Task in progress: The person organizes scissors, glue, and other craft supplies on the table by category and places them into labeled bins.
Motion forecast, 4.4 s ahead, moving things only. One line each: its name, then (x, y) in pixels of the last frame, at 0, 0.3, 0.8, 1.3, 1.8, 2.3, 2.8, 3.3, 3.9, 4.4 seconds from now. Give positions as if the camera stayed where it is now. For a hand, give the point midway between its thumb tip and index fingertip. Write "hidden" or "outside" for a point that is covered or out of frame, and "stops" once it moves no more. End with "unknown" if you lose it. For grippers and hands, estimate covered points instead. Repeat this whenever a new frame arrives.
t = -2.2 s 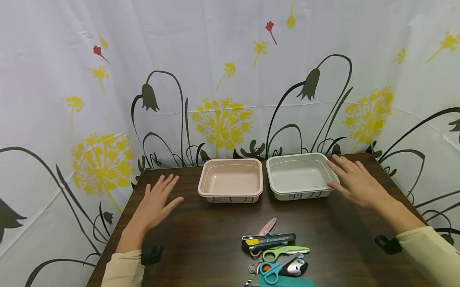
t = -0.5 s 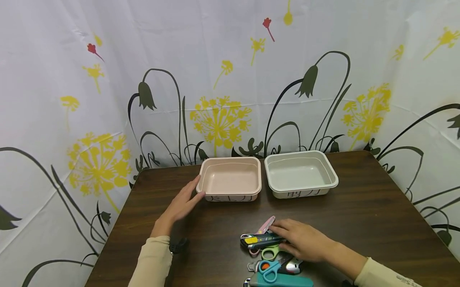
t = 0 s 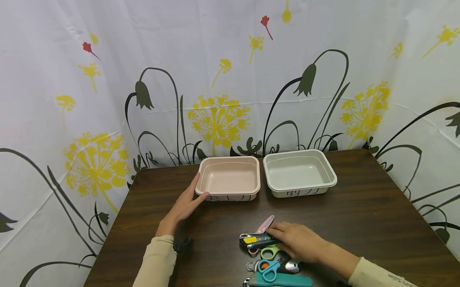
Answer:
black and yellow utility knife: (264, 240) (264, 240) (264, 240) (259, 227) (245, 194) (239, 187) (238, 189) (233, 189) hidden hidden
right hand: (261, 236) (261, 236) (261, 236) (260, 224) (248, 194) (241, 188) (237, 189) (229, 190) stops

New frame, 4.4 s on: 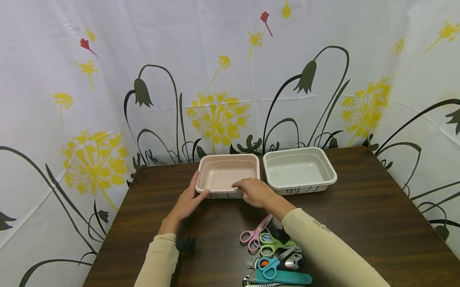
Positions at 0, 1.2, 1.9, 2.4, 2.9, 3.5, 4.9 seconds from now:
teal utility knife: (285, 277) (285, 277) (279, 277) (278, 278) (281, 279) (276, 255) (238, 184)
right hand: (230, 187) (272, 253) (272, 275) (273, 284) (282, 276) (278, 250) (240, 182)

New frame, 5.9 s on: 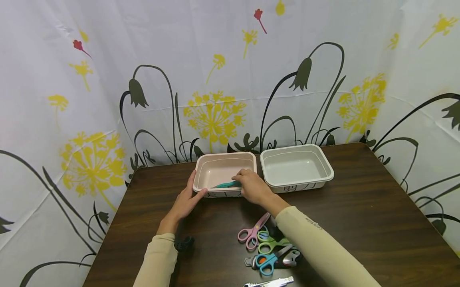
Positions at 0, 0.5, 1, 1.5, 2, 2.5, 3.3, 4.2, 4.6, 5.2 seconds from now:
black, silver and orange utility knife: (277, 260) (277, 260) (277, 260) (277, 260) (277, 260) (277, 260) (276, 262) (284, 272) (287, 283) (281, 252)
right hand: (229, 181) (232, 180) (234, 181) (241, 191) (267, 233) (275, 261) (273, 260) (284, 274) (287, 285) (277, 252)

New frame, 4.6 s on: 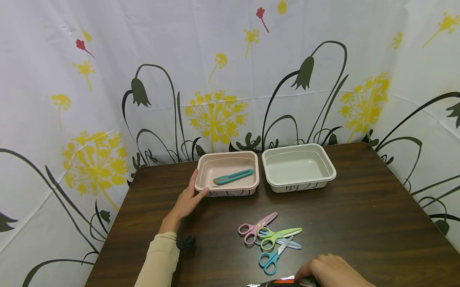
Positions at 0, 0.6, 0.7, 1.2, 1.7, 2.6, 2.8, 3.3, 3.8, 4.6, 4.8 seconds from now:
black, silver and orange utility knife: (288, 282) (283, 251) (280, 240) (257, 196) (243, 183) (234, 178) (234, 179) (236, 173) stops
right hand: (288, 284) (279, 251) (276, 240) (255, 200) (240, 184) (229, 179) (232, 177) (232, 175) (241, 196) (256, 269) (259, 278)

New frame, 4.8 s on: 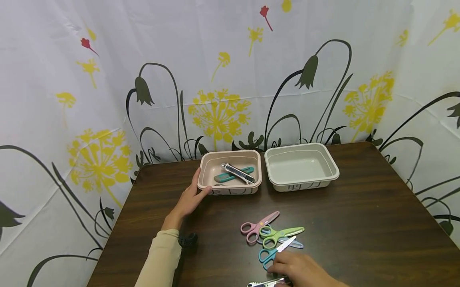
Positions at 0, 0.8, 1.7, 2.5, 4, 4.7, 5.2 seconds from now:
white and black utility knife: (271, 283) (269, 284) (267, 272) (251, 191) (237, 180) (238, 181) (235, 183)
right hand: (261, 276) (264, 282) (261, 265) (249, 193) (234, 178) (237, 178) (244, 174)

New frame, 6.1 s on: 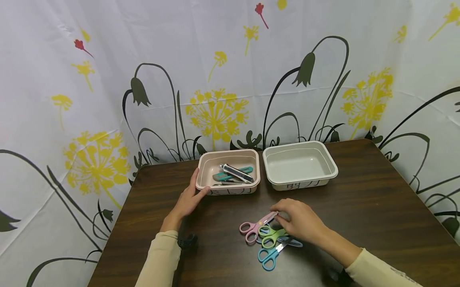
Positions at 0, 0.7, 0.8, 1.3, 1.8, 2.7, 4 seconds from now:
green scissors: (276, 234) (276, 234) (276, 234) (276, 234) (276, 235) (275, 223) (295, 173)
right hand: (262, 212) (271, 230) (271, 231) (271, 232) (272, 232) (272, 221) (291, 170)

